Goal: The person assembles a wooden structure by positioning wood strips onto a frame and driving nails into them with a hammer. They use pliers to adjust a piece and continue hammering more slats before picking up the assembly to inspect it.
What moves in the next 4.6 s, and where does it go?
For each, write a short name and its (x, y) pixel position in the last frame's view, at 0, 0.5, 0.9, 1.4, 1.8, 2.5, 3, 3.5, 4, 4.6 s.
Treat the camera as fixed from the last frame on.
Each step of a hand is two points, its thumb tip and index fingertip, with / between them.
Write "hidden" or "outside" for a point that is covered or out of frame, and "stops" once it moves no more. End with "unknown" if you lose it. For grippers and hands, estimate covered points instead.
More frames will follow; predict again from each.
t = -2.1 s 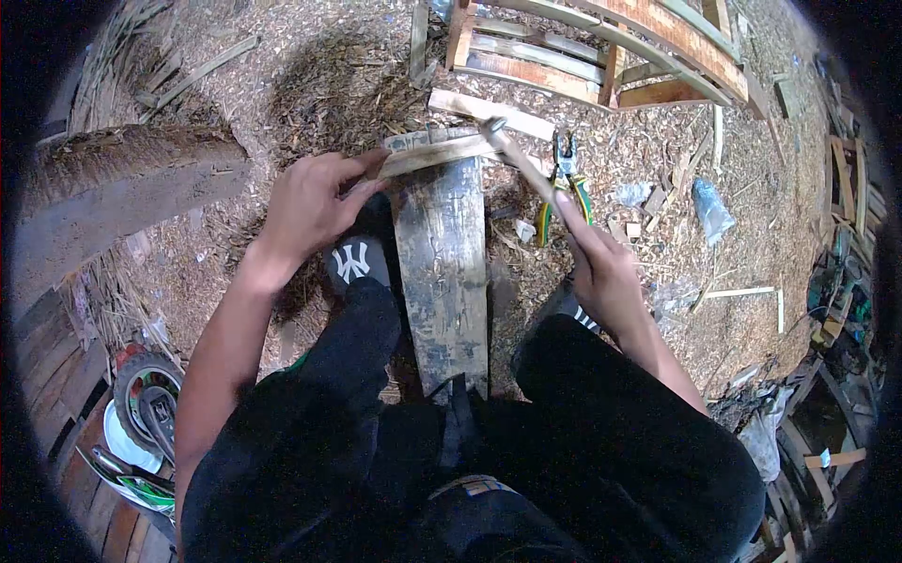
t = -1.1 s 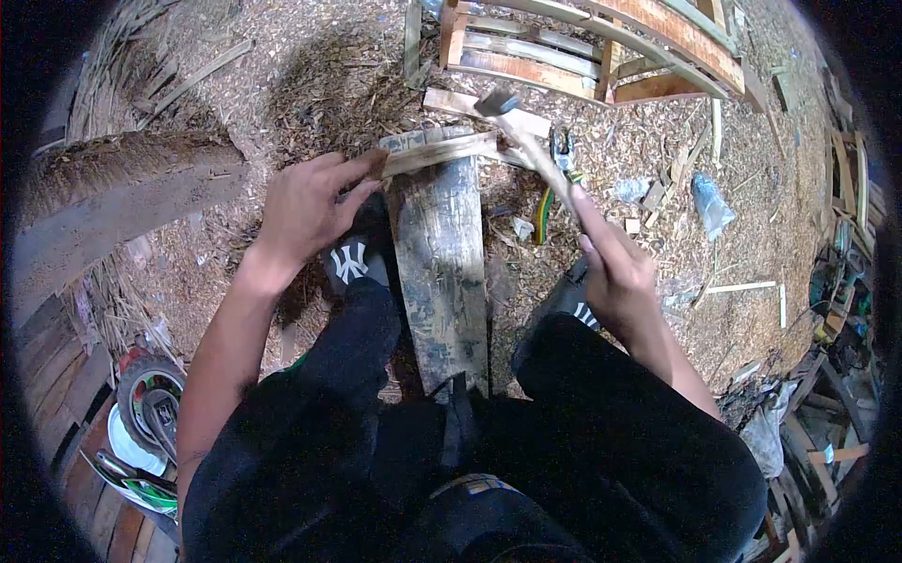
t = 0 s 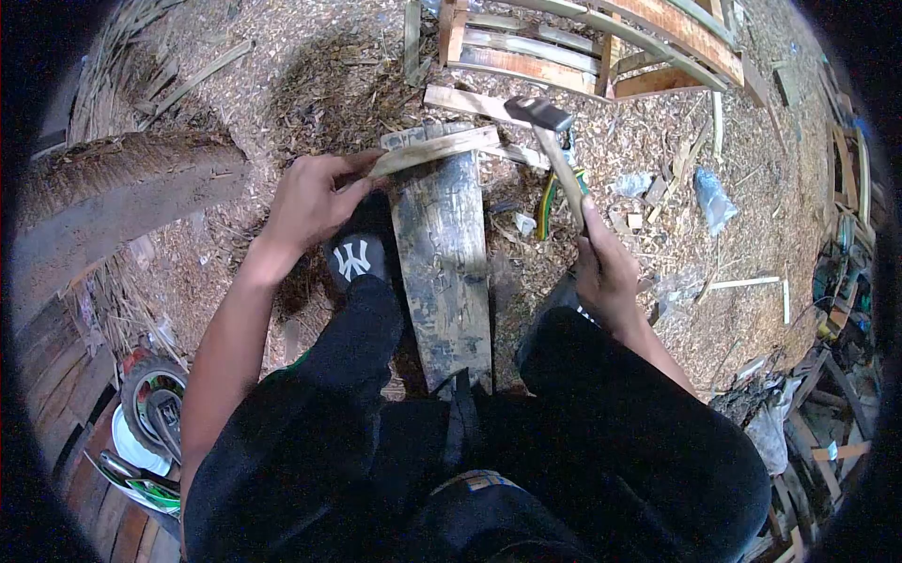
wooden-handled hammer: (569, 183) (565, 192) (602, 174) (611, 173) (612, 182) stops
green and yellow pliers: (558, 180) (558, 180) (558, 180) (558, 180) (573, 172) (584, 188) (579, 188) (563, 167) (500, 178) (477, 205)
pale knotted wood slat: (430, 149) (430, 149) (426, 140) (424, 139) (428, 144) (453, 162) (453, 172) (459, 153) (370, 110) (385, 112)
left hand: (372, 183)/(372, 156) (372, 182)/(371, 158) (364, 166)/(367, 163) (362, 162)/(363, 159) (368, 157)/(345, 193) (404, 164)/(408, 215) (393, 183)/(393, 227) (407, 161)/(380, 206) (327, 139)/(322, 186) (334, 141)/(334, 192)
right hand: (569, 236)/(576, 195) (568, 244)/(570, 206) (608, 219)/(612, 184) (606, 211)/(612, 189) (571, 186)/(582, 174) (576, 214)/(535, 180) (584, 209)/(521, 196) (546, 183)/(532, 212) (492, 200)/(508, 207) (489, 210)/(488, 202)

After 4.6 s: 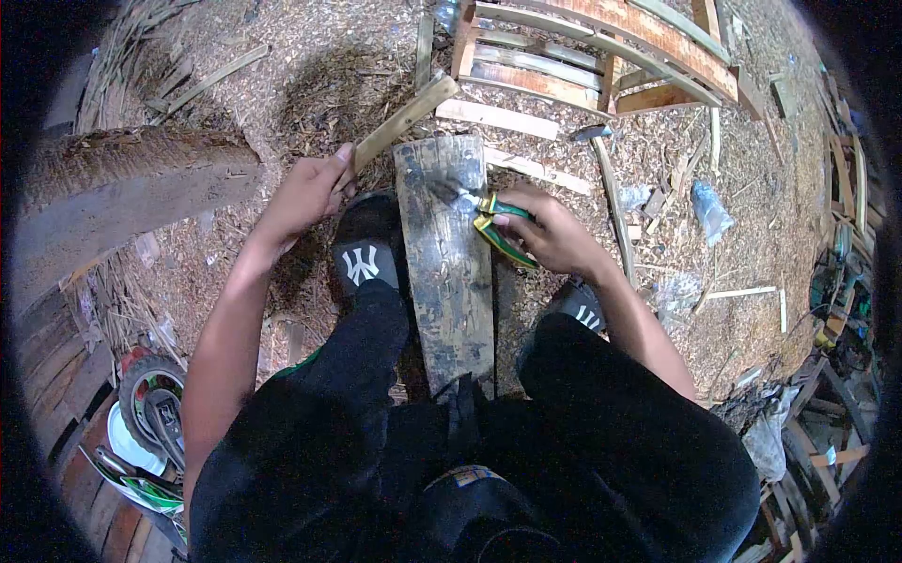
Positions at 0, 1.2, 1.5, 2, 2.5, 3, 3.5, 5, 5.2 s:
green and yellow pliers: (486, 214) (553, 192) stops
pale knotted wood slat: (400, 122) (677, 23) outside outside outside outside stops
left hand: (350, 147)/(347, 198) outside/(505, 8) outside outside outside outside outside outside outside
right hand: (497, 219)/(496, 211) (780, 89)/(757, 62) (764, 24)/(737, 12) (732, 21)/(726, 29) (726, 19)/(720, 27) (723, 22)/(719, 31) stops

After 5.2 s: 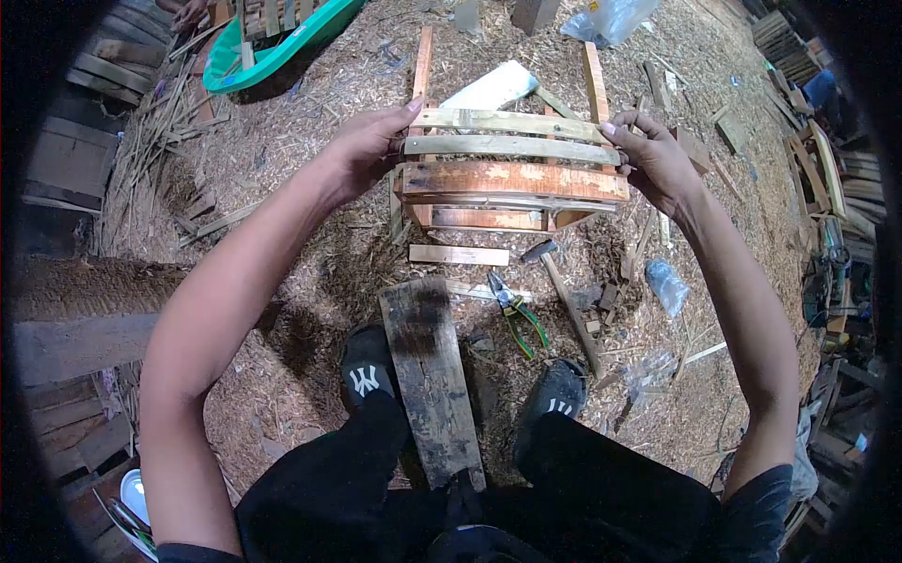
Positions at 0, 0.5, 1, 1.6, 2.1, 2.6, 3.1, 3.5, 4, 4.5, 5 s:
pale knotted wood slat: (512, 122) (508, 124) (508, 144) (513, 179) (510, 182) (512, 200) (512, 198) (511, 197) (511, 195) (511, 191) (563, 156)
slatted wooden frame: (512, 177) (511, 178) (507, 187) (507, 212) (505, 215) (506, 231) (506, 232) (506, 229) (505, 226) (505, 222) (504, 207)
left hand: (420, 102)/(433, 118) (412, 101)/(432, 115) (404, 126)/(419, 137) (401, 156)/(417, 155) (401, 158)/(417, 152) (401, 177)/(414, 160) (402, 178)/(415, 160) (400, 175)/(414, 159) (405, 177)/(414, 160) (403, 172)/(415, 157) (391, 150)/(414, 150)
right hand: (604, 126)/(612, 130) (604, 128)/(611, 133) (603, 147)/(594, 137) (615, 184)/(604, 168) (618, 183)/(607, 167) (618, 202)/(611, 184) (616, 202)/(611, 184) (617, 203)/(610, 183) (616, 198)/(610, 181) (605, 210)/(619, 185) (644, 169)/(647, 164)

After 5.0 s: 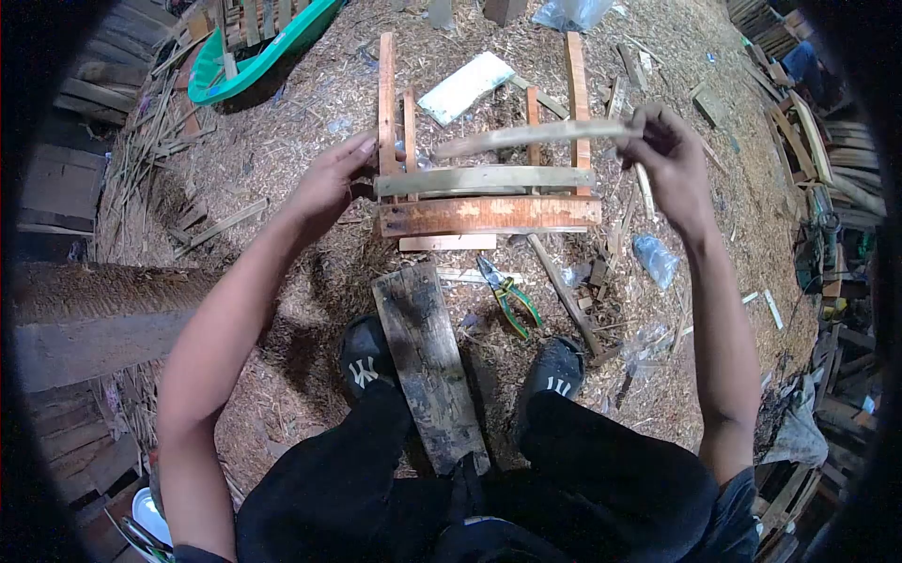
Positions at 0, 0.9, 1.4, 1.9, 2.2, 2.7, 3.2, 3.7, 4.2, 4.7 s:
pale knotted wood slat: (536, 134) (559, 38) (524, 65) (503, 83) (495, 90) (491, 91) (487, 92) (484, 96) stops
slatted wooden frame: (486, 190) (486, 153) stops
left hand: (373, 142)/(395, 141) (379, 72)/(393, 72) (367, 89)/(385, 91) (376, 105)/(388, 98) (377, 109)/(391, 101) (378, 112)/(392, 105) (386, 94)/(395, 98) (399, 89)/(395, 89) (408, 93)/(403, 84) (400, 96)/(405, 97)
right hand: (615, 139)/(618, 134) outside (451, 31)/(458, 37) (402, 102)/(398, 92) (402, 103)/(402, 80) (409, 111)/(407, 89) (561, 103)/(563, 84) (559, 106)/(557, 92) (588, 88)/(575, 86) (576, 103)/(570, 100)

